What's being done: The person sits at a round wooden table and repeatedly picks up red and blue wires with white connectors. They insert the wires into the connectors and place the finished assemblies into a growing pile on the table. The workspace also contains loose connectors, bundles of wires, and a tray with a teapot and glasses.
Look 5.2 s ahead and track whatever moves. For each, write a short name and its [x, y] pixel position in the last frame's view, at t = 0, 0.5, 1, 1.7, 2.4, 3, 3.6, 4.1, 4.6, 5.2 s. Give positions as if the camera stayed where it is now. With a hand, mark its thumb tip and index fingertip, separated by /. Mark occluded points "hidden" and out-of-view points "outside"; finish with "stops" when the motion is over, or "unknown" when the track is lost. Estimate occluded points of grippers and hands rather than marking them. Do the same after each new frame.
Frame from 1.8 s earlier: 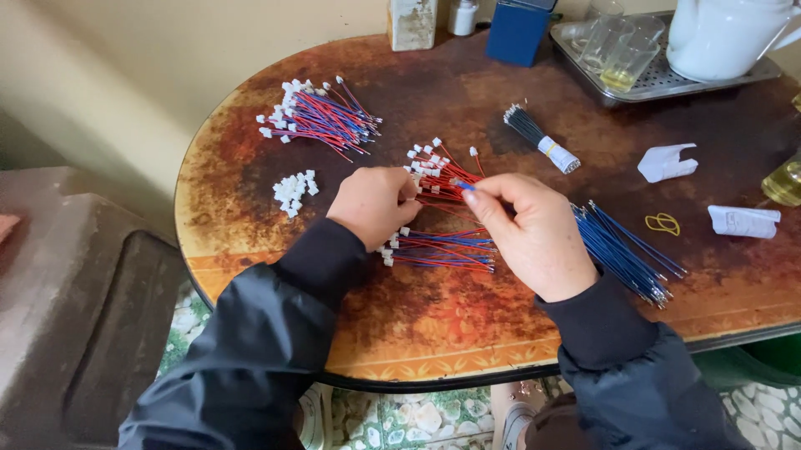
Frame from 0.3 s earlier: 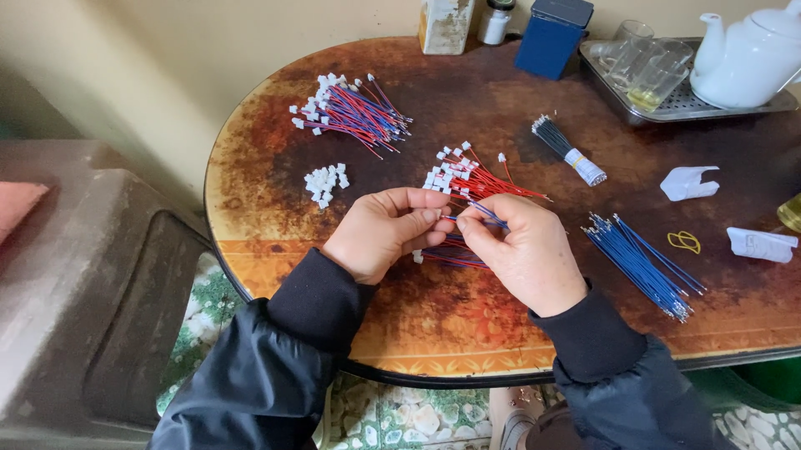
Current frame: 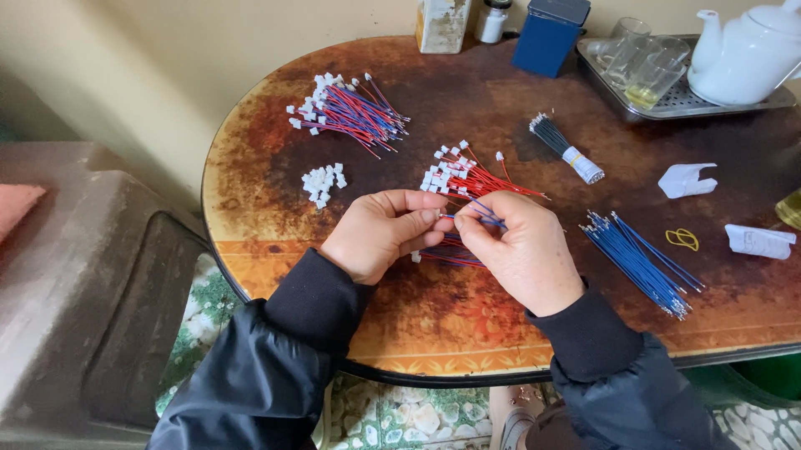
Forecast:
small bunch of blue wires: [487, 212] [483, 211] [483, 211] [495, 199] [607, 157] [534, 186] [476, 216] [495, 208] [486, 213] [487, 215]
red wire with white connector: [503, 166] [503, 166] [503, 166] [503, 166] [502, 173] [520, 154] [452, 215] [459, 208] [453, 218] [453, 221]
left hand: [436, 212]/[443, 204] [438, 215]/[444, 206] [436, 211]/[442, 203] [440, 219]/[444, 209] [493, 161]/[504, 166] [462, 143]/[470, 140] [446, 213]/[448, 214] [436, 210]/[446, 205] [438, 211]/[446, 205] [441, 215]/[445, 204]
right hand: [463, 220]/[464, 221] [464, 217]/[465, 220] [462, 218]/[463, 221] [484, 197]/[471, 199] [613, 170]/[601, 178] [543, 196]/[540, 197] [455, 220]/[457, 217] [481, 204]/[480, 200] [465, 217]/[466, 220] [471, 216]/[472, 226]

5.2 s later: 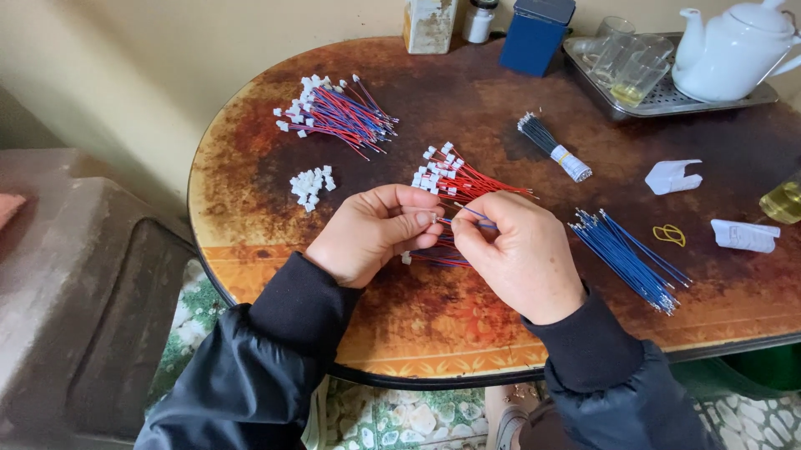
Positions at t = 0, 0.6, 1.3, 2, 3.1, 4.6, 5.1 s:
small bunch of blue wires: [477, 215] [470, 216] [562, 163] [520, 174] [492, 190] [462, 221] [459, 222]
red wire with white connector: [444, 221] [443, 224] [462, 236] hidden hidden hidden hidden
red wire with white connector: hidden hidden hidden [461, 188] [436, 208] [442, 217] [440, 220]
left hand: [432, 216]/[435, 205] [435, 218]/[438, 204] [413, 216]/[416, 201] [444, 182]/[440, 176] [412, 198]/[407, 191] [425, 211]/[431, 198] [427, 213]/[433, 198]
right hand: [461, 217]/[463, 227] [455, 216]/[455, 227] [547, 165]/[528, 161] [523, 183]/[518, 187] [499, 197]/[493, 200] [453, 217]/[455, 221] [452, 220]/[451, 226]

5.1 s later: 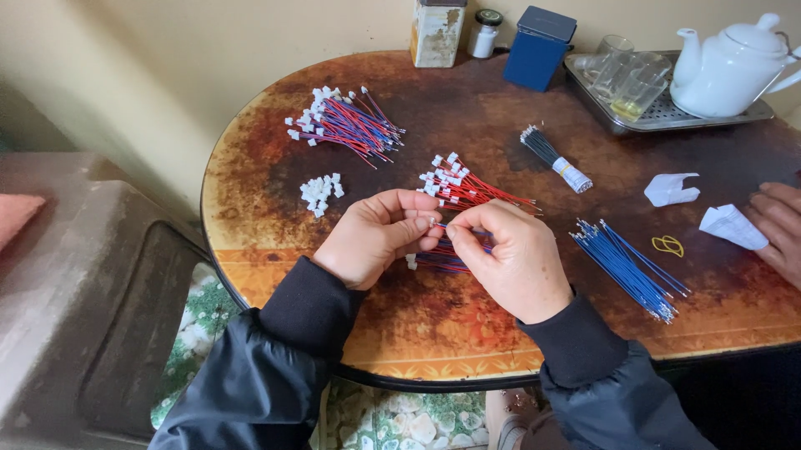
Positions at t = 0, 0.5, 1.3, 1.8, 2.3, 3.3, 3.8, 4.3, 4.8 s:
thick bunch of blue wires: hidden hidden hidden [615, 250] [603, 244] [620, 228] [638, 212] [783, 215] [604, 229]
red wire with white connector: [442, 226] [442, 227] [470, 241] [470, 241] [470, 241] hidden hidden hidden hidden
left hand: [430, 220]/[435, 206] [433, 221]/[437, 209] [426, 228]/[434, 217] [422, 224]/[430, 216] [419, 221]/[428, 215] [635, 316]/[613, 251] [633, 326]/[612, 261] [622, 319]/[610, 248] [482, 234]/[492, 178]
right hand: [454, 227]/[453, 232] [455, 228]/[456, 237] [523, 223]/[520, 213] [602, 270]/[643, 250] [613, 261]/[625, 266] [634, 241]/[631, 234] [659, 224]/[643, 219] [769, 221]/[747, 203] [592, 243]/[578, 239]

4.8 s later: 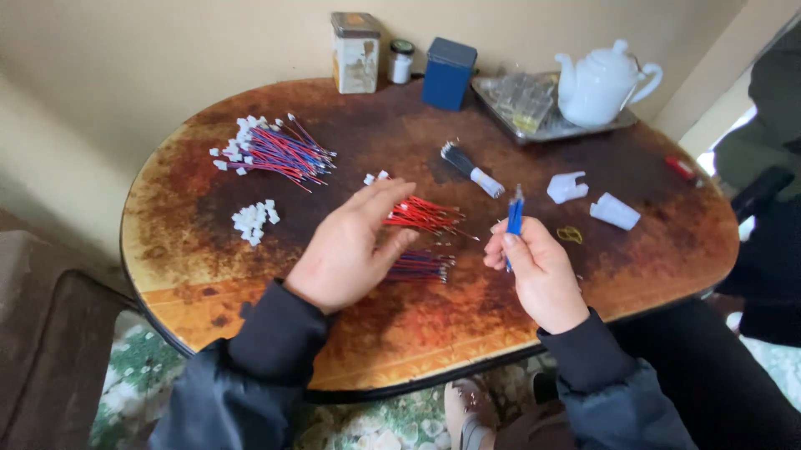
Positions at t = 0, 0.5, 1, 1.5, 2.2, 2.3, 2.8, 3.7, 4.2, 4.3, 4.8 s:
thick bunch of blue wires: [514, 222] [474, 215] [432, 207] [445, 194] [442, 188] [439, 189] [518, 248] [612, 344] [457, 215] [421, 185] [397, 187]
red wire with white connector: hidden hidden hidden hidden [386, 203] [388, 202] [392, 210] [388, 207] [384, 215] [376, 206] [363, 197]
left hand: [411, 237]/[414, 187] [399, 194]/[396, 149] [399, 206]/[401, 207] [349, 205]/[355, 190] [364, 209]/[361, 198] [369, 209]/[365, 204] [369, 208]/[362, 211] [367, 201]/[363, 202] [346, 184]/[351, 184] [336, 176]/[344, 177] [345, 186]/[358, 191]
right hand: [507, 236]/[496, 234] [420, 217]/[400, 216] [413, 207]/[411, 203] [426, 196]/[427, 200] [426, 188]/[424, 197] [424, 187]/[421, 197] [498, 247]/[496, 249] [577, 328]/[576, 339] [425, 217]/[425, 206] [394, 188]/[395, 183] [378, 191]/[378, 187]

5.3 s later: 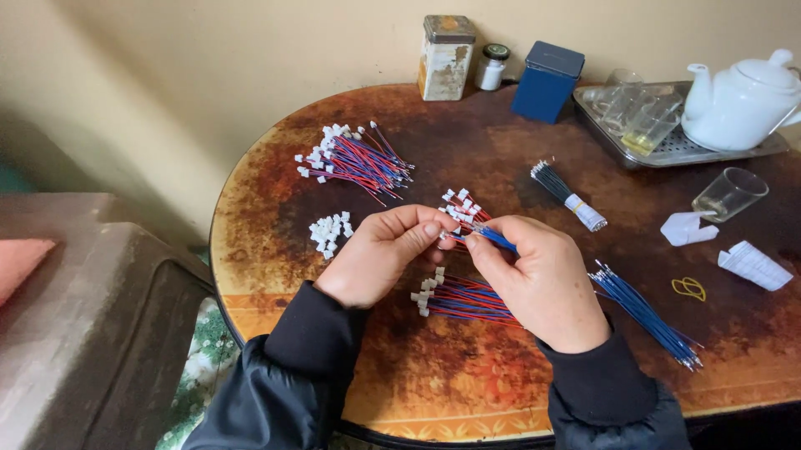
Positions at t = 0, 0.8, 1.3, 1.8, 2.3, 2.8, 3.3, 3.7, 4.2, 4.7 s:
thick bunch of blue wires: [496, 238] [496, 241] [492, 242] [487, 241] [479, 244] [646, 186] [602, 185] [587, 187] [546, 204] [525, 220]
red wire with white connector: [457, 238] [456, 238] [452, 239] [454, 241] [455, 243] [481, 284] hidden hidden hidden hidden
left hand: [438, 227]/[454, 230] [433, 228]/[449, 229] [432, 230]/[445, 233] [434, 234]/[450, 233] [443, 236]/[456, 239] [439, 273]/[449, 280] [442, 249]/[441, 238] [429, 230]/[432, 223] [443, 229]/[435, 234] [443, 231]/[438, 231]
right hand: [473, 239]/[473, 238] [476, 238]/[477, 239] [471, 243]/[470, 240] [472, 243]/[477, 239] [464, 246]/[470, 245] [626, 183]/[596, 190] [600, 194]/[585, 199] [584, 198]/[574, 204] [548, 215]/[542, 222] [519, 227]/[517, 230]

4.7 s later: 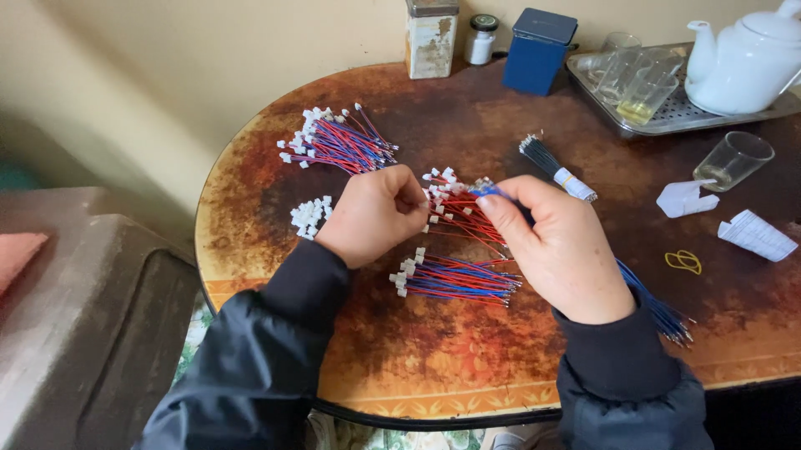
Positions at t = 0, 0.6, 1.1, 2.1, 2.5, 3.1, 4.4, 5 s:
thick bunch of blue wires: [496, 195] [448, 220] [477, 212] [469, 220] [453, 224] [617, 152] [559, 152] [458, 218]
red wire with white connector: [458, 222] [432, 226] [439, 224] [431, 228] [427, 230] [458, 261] hidden hidden
red wire with white connector: hidden hidden hidden hidden hidden hidden [458, 208] [439, 220]
left hand: [421, 211]/[416, 211] [426, 227]/[429, 230] [416, 220]/[426, 221] [415, 227]/[424, 223] [417, 229]/[427, 224] [417, 249]/[421, 242] [423, 198]/[432, 197] [435, 217]/[434, 227]
right hand: [488, 202]/[490, 206] [438, 230]/[439, 230] [454, 221]/[456, 218] [449, 226]/[457, 237] [440, 229]/[461, 247] [589, 154]/[564, 161] [552, 165]/[533, 179] [456, 229]/[458, 236]

